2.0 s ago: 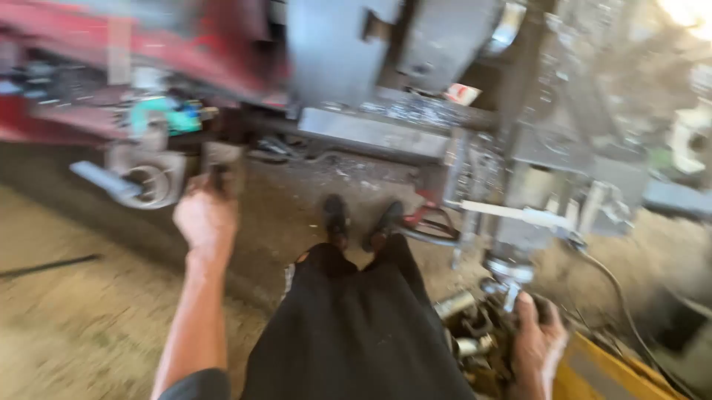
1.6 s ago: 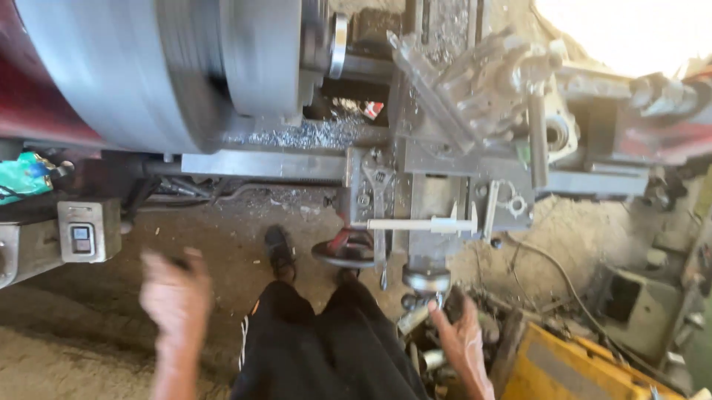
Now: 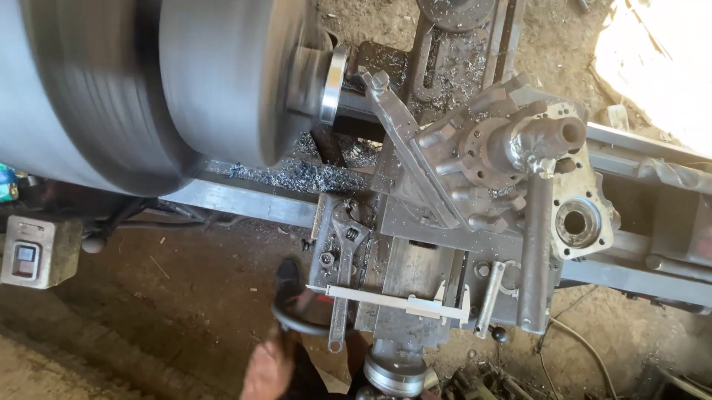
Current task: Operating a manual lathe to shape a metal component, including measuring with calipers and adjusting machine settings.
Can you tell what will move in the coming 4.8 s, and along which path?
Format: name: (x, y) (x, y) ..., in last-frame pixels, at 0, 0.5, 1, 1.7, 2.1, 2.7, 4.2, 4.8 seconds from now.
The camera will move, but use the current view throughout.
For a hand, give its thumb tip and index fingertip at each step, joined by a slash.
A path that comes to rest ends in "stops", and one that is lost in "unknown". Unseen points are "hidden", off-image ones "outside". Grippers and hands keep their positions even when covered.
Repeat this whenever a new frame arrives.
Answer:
left hand: (293, 344)/(287, 331) (330, 330)/(340, 308) (343, 334)/(332, 335) (354, 341)/(367, 326) (345, 328)/(345, 333) (275, 290)/(279, 288) (279, 292)/(291, 294) (278, 291)/(290, 293)

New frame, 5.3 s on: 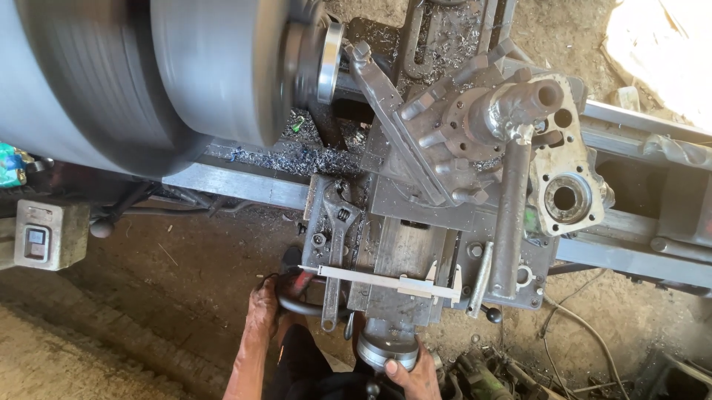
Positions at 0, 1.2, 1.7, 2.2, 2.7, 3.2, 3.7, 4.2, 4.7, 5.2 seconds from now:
left hand: (274, 276)/(287, 278) (288, 314)/(283, 289) (285, 279)/(269, 286) (293, 279)/(282, 280) (290, 275)/(287, 281) (291, 276)/(289, 290) (288, 275)/(293, 279) (289, 273)/(294, 282) (290, 271)/(296, 277) (292, 273)/(298, 278)

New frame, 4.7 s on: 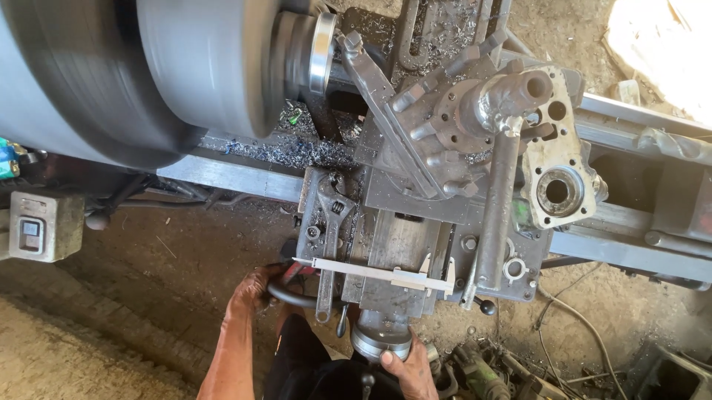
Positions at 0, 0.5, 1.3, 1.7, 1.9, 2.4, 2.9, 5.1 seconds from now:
left hand: (287, 265)/(293, 271) (289, 266)/(295, 272) (285, 268)/(286, 270) (284, 268)/(284, 268) (284, 268)/(285, 270) (285, 268)/(288, 272) (285, 268)/(289, 272) (216, 325)/(214, 336)
right hand: (382, 352)/(383, 319) (383, 352)/(381, 323) (383, 355)/(380, 327) (383, 357)/(382, 327) (384, 355)/(379, 326) (385, 357)/(381, 322) (384, 357)/(378, 326) (386, 350)/(399, 324)

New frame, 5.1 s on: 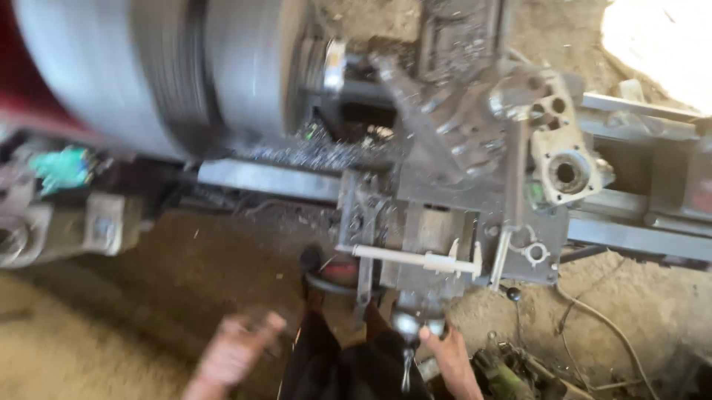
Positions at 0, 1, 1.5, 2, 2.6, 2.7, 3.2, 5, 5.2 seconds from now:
steel vernier caliper: hidden outside (61, 73) (119, 165) (295, 287) (332, 309) (414, 354) outside outside
right hand: (423, 331)/(432, 313) (470, 395)/(477, 388) outside outside outside/(535, 385) outside/(535, 382) outside/(535, 389) outside outside

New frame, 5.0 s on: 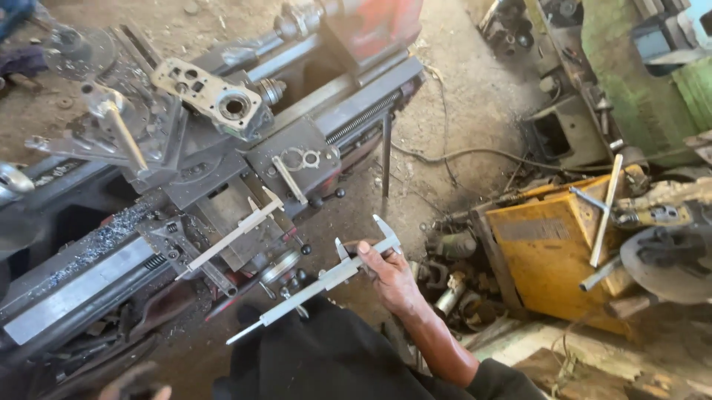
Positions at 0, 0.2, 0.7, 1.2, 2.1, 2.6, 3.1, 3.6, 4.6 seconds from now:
steel vernier caliper: (323, 286) (303, 306) (128, 361) outside hidden hidden outside outside outside
large round lathe chuck: (11, 222) (11, 222) (11, 222) (11, 222) outside outside outside outside outside
right hand: (361, 249)/(347, 252) (327, 273)/(312, 273) (93, 350)/(94, 344) outside outside outside outside (28, 213)/(29, 214) (3, 206)/(4, 204)

